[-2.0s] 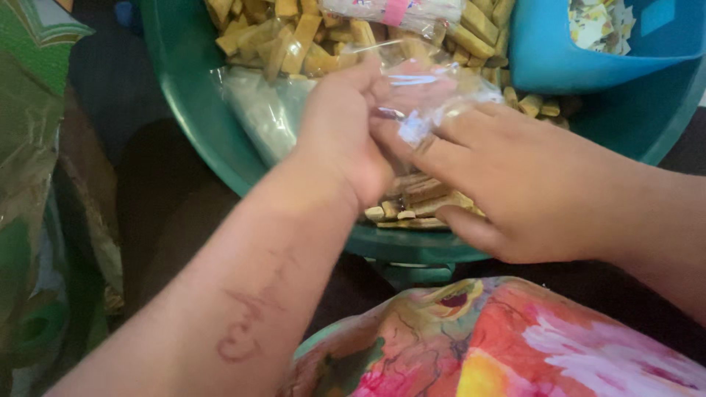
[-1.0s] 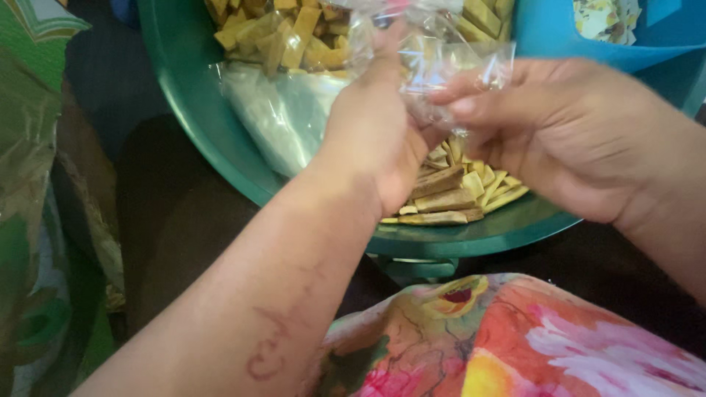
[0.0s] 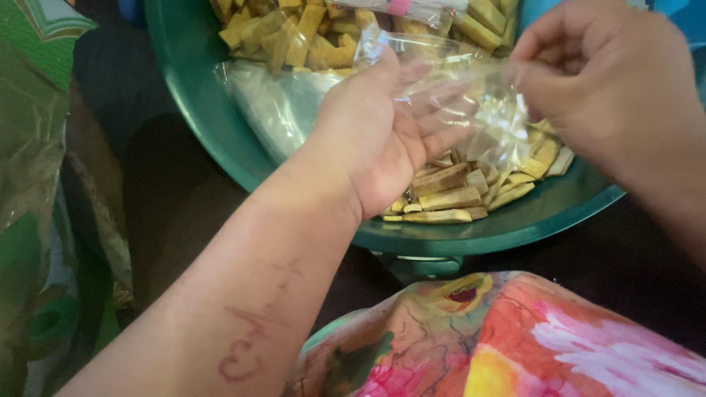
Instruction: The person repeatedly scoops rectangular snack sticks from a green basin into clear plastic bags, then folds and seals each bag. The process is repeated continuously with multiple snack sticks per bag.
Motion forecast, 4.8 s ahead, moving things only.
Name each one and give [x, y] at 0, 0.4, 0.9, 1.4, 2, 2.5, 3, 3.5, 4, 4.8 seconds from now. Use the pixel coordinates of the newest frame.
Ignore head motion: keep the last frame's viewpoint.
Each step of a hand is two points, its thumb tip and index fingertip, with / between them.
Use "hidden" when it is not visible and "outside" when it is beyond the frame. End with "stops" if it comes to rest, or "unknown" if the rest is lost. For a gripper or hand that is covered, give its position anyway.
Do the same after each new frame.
clear plastic bag: [452, 97] [431, 67] [432, 49] [419, 79] [426, 71] [385, 66] [460, 73] [497, 82] [424, 86] [423, 146]
left hand: [387, 46]/[433, 63] [328, 40]/[388, 45] [338, 35]/[396, 46] [356, 58]/[368, 48] [445, 62]/[449, 60] [354, 42]/[377, 32] [459, 56]/[467, 57] [513, 60]/[522, 70] [410, 55]/[423, 55] [418, 146]/[442, 131]
right hand: [509, 76]/[519, 66] [577, 77]/[537, 38] [518, 129]/[463, 85] [497, 129]/[469, 109] [467, 181]/[451, 130] [455, 199]/[403, 123] [459, 171]/[412, 99] [453, 178]/[411, 64] [447, 214]/[412, 125] [528, 96]/[521, 60]

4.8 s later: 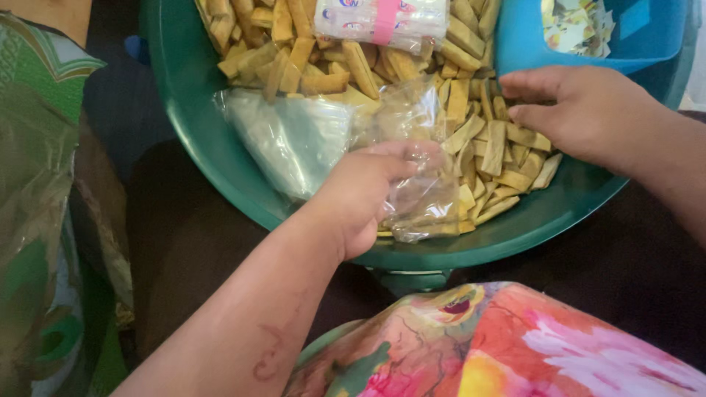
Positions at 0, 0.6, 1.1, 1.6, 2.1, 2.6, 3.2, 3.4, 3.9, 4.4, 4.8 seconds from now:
clear plastic bag: [417, 165] [383, 155] [405, 166] [403, 166] [404, 167] [409, 170] [417, 151] [395, 146] [362, 128] [373, 126] [375, 127]
bunch of yellow snack sticks: hidden hidden hidden hidden hidden hidden [489, 129] [487, 95] [488, 117] [490, 135] [505, 119]
left hand: [412, 166]/[434, 151] [366, 168]/[389, 144] [391, 173]/[422, 153] [392, 183]/[423, 156] [395, 183]/[424, 162] [396, 188]/[429, 170] [391, 171]/[431, 154] [377, 167]/[409, 144] [336, 114]/[378, 111] [336, 109]/[380, 120] [338, 112]/[388, 121]
right hand: [515, 118]/[507, 84] [493, 204]/[515, 103] [494, 188]/[530, 96] [495, 187]/[522, 116] [489, 181]/[518, 127] [490, 190]/[497, 144] [483, 175]/[491, 122] [466, 129]/[484, 90] [505, 127]/[499, 108] [498, 147]/[493, 115] [494, 134]/[484, 88]

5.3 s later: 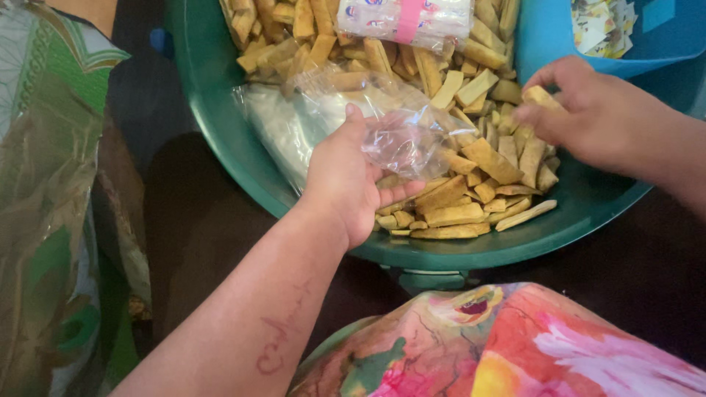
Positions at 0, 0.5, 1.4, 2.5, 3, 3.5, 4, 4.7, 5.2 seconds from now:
clear plastic bag: [392, 125] [392, 127] [414, 149] [397, 133] stops
bunch of yellow snack sticks: [543, 101] [530, 152] [495, 146] [506, 161] [511, 125] [495, 151] [499, 138] [496, 161] [519, 174]
left hand: [352, 110]/[401, 121] [354, 111]/[403, 123] [390, 138]/[413, 139] [370, 115]/[405, 128] stops
right hand: [521, 120]/[533, 100] [534, 180]/[534, 155] [504, 157]/[490, 132] [502, 180]/[494, 151] [511, 139]/[504, 123] [488, 172]/[492, 145] [493, 146]/[500, 145] [494, 174]/[491, 156] [525, 189]/[513, 164]

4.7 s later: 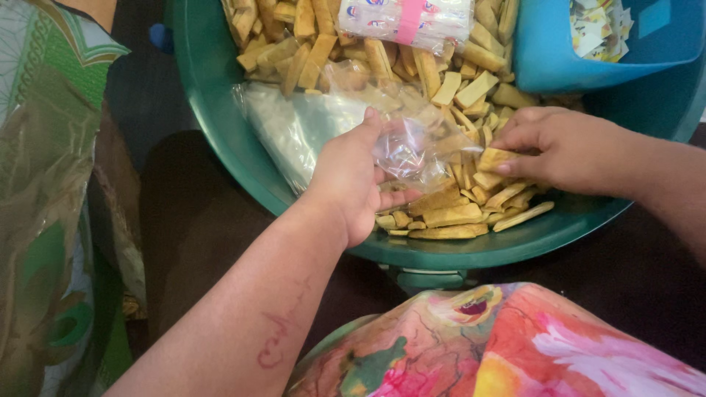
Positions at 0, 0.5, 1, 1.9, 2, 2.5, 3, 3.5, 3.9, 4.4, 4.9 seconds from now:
clear plastic bag: [399, 132] [400, 131] [396, 131] [384, 131] [387, 130] [389, 127] [392, 130] stops
bunch of yellow snack sticks: [499, 161] [521, 174] [553, 196] [514, 179] [512, 199] [517, 130] [505, 149] [486, 162] [483, 166] [509, 160] [496, 147]
left hand: [371, 113]/[407, 127] [371, 111]/[405, 124] [367, 112]/[403, 125] [355, 110]/[396, 122] [354, 112]/[393, 124] [355, 108]/[399, 119] [360, 111]/[398, 124] [368, 116]/[396, 126] [363, 113]/[400, 126] stops
right hand: [496, 174]/[493, 156] [527, 189]/[515, 164] [562, 202]/[553, 190] [519, 190]/[507, 171] [514, 210]/[497, 192] [523, 140]/[507, 116] [495, 158]/[514, 161] [479, 176]/[497, 159] [481, 180]/[491, 160] [503, 176]/[503, 142] [497, 161]/[507, 132]

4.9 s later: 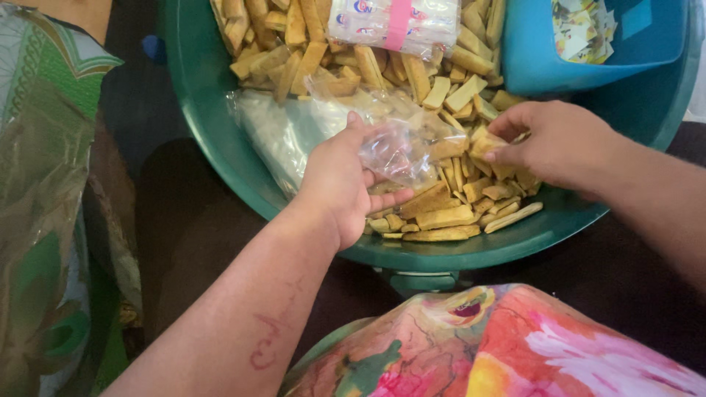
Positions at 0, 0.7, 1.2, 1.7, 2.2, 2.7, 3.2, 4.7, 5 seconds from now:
bunch of yellow snack sticks: [489, 148] [488, 146] [523, 170] [509, 130] [494, 156] [490, 161] [510, 157] [519, 181] [529, 187]
right hand: [490, 162]/[500, 133] [481, 158]/[496, 143] [532, 169]/[541, 171] [515, 136]/[520, 135] [496, 167]/[501, 154] [485, 177]/[499, 152] [512, 183]/[530, 167] [526, 196]/[525, 185] [537, 195]/[549, 188]

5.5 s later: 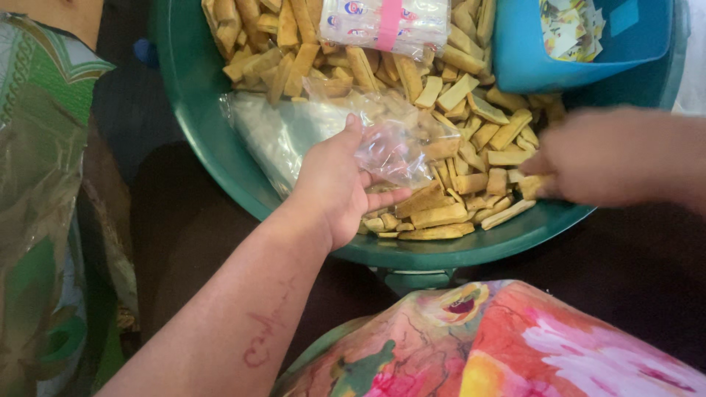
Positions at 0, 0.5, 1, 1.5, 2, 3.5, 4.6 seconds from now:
clear plastic bag: [384, 137] [381, 137] [416, 118] [415, 116] [405, 102] [515, 146] [498, 151]
bunch of yellow snack sticks: [534, 185] [516, 162] [464, 146] [441, 155] [444, 135] [453, 172] [441, 188]
left hand: [355, 119]/[387, 129] [351, 117]/[386, 130] [385, 123]/[415, 128] [415, 109]/[423, 111] [420, 100]/[431, 98] [402, 90]/[456, 146] [456, 143]/[470, 140]
right hand: [537, 182]/[539, 167] [528, 171]/[505, 144] [467, 167]/[447, 120] [447, 175]/[429, 114] [446, 166]/[468, 106] [501, 195]/[469, 139] [498, 191]/[487, 167]

